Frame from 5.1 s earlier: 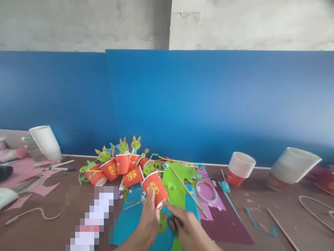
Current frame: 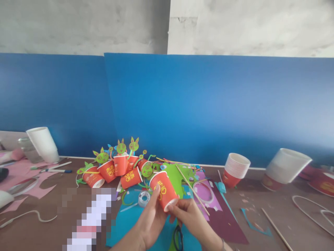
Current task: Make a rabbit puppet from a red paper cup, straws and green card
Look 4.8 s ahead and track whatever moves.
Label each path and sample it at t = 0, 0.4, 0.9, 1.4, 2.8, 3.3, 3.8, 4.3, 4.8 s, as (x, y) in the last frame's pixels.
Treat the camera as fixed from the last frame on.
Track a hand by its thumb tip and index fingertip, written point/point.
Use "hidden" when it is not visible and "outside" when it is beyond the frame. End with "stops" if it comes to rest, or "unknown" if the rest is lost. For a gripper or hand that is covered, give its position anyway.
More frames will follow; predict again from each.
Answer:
red paper cup: (164, 191) (149, 184) (133, 199) (133, 202) stops
pink and purple straws: hidden hidden hidden hidden hidden hidden (168, 156) (171, 175) (171, 174)
left hand: (160, 185)/(170, 198) (155, 188)/(147, 176) (136, 203)/(125, 184) (136, 207)/(121, 186) unknown
right hand: (167, 202)/(164, 213) (188, 191)/(183, 191) (156, 227)/(157, 215) (164, 211)/(163, 211) (171, 183)/(170, 173) (166, 164)/(167, 160) (175, 156)/(173, 158) (179, 172)/(176, 175) (174, 175)/(175, 179)

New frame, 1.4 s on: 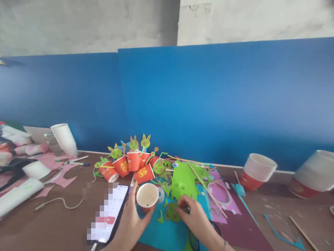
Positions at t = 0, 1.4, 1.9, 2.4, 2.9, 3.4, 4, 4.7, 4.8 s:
pink and purple straws: hidden hidden hidden (181, 154) (185, 174) (186, 173) stops
right hand: (178, 210)/(178, 209) (184, 181)/(183, 171) (178, 162)/(178, 158) (189, 154)/(186, 156) (194, 171)/(190, 174) (189, 174)/(189, 178) (189, 174)/(190, 180) (192, 175)/(188, 176) (192, 175)/(188, 176)

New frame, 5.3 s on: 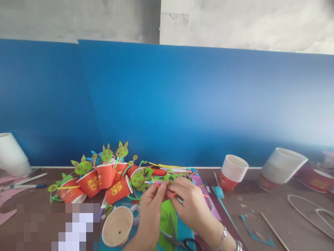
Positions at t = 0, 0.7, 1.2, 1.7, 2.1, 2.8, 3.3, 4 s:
pink and purple straws: (168, 190) (164, 183) (166, 186) (164, 186) (167, 185) (167, 190) (166, 189) (167, 194)
left hand: (168, 182)/(170, 184) (161, 178)/(163, 178) (165, 181)/(168, 182) (163, 180)/(166, 180) (166, 180)/(168, 181) (168, 181)/(170, 185) (167, 181)/(169, 185) (171, 183)/(172, 192)
right hand: (172, 191)/(166, 196) (173, 186)/(169, 186) (172, 188)/(167, 191) (170, 188)/(166, 189) (174, 186)/(169, 187) (174, 188)/(169, 192) (175, 186)/(170, 189) (175, 188)/(168, 192)

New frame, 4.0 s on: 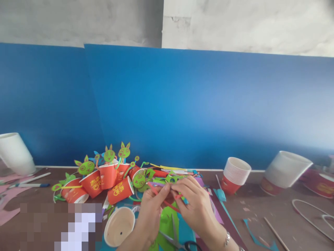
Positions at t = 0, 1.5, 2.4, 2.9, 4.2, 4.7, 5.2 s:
pink and purple straws: (169, 195) (169, 190) (168, 184) (167, 185) (169, 188) (169, 187) (167, 182)
left hand: (172, 184)/(173, 194) (166, 179)/(168, 178) (163, 178)/(168, 183) (166, 181)/(171, 185) (169, 183)/(175, 192) (168, 182)/(174, 189) (164, 178)/(169, 185)
right hand: (177, 190)/(169, 194) (179, 187)/(175, 190) (176, 189)/(170, 189) (173, 189)/(168, 191) (173, 190)/(167, 194) (172, 191)/(164, 190) (174, 188)/(168, 188)

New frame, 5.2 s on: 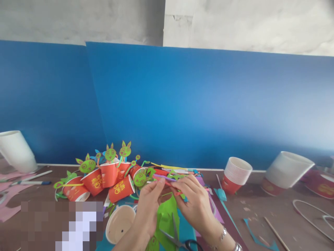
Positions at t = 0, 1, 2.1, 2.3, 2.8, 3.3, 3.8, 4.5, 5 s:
pink and purple straws: (169, 181) (170, 185) (171, 186) (169, 183) (169, 183) (171, 187) (167, 184) (167, 186) (141, 169)
left hand: (165, 177)/(170, 184) (170, 182)/(175, 185) (172, 182)/(178, 188) (168, 178)/(174, 183) (170, 180)/(174, 185) (171, 181)/(176, 188) (169, 178)/(173, 183) (171, 181)/(174, 185) (146, 168)/(144, 179)
right hand: (175, 187)/(169, 187) (173, 189)/(167, 190) (176, 188)/(169, 193) (175, 188)/(169, 186) (177, 187)/(169, 188) (177, 189)/(170, 194) (177, 187)/(171, 189) (175, 189)/(169, 190) (178, 166)/(174, 164)

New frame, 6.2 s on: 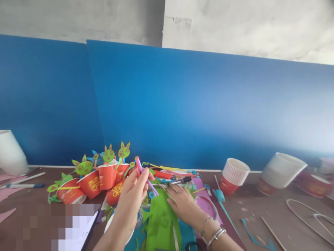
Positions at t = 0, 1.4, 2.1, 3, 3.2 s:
pink and purple straws: (145, 176) (143, 185) (163, 188) (164, 191) (173, 194)
white straw: hidden (171, 173) (172, 177) (166, 201) (165, 203)
left hand: (151, 168)/(152, 178) (147, 168)/(149, 166) (164, 179)/(164, 177) (171, 181)/(172, 182) (173, 182)/(173, 181)
right hand: (169, 198)/(164, 187) (174, 173)/(174, 169) (172, 177)/(171, 180) (169, 193)/(168, 186) (172, 196)/(173, 196)

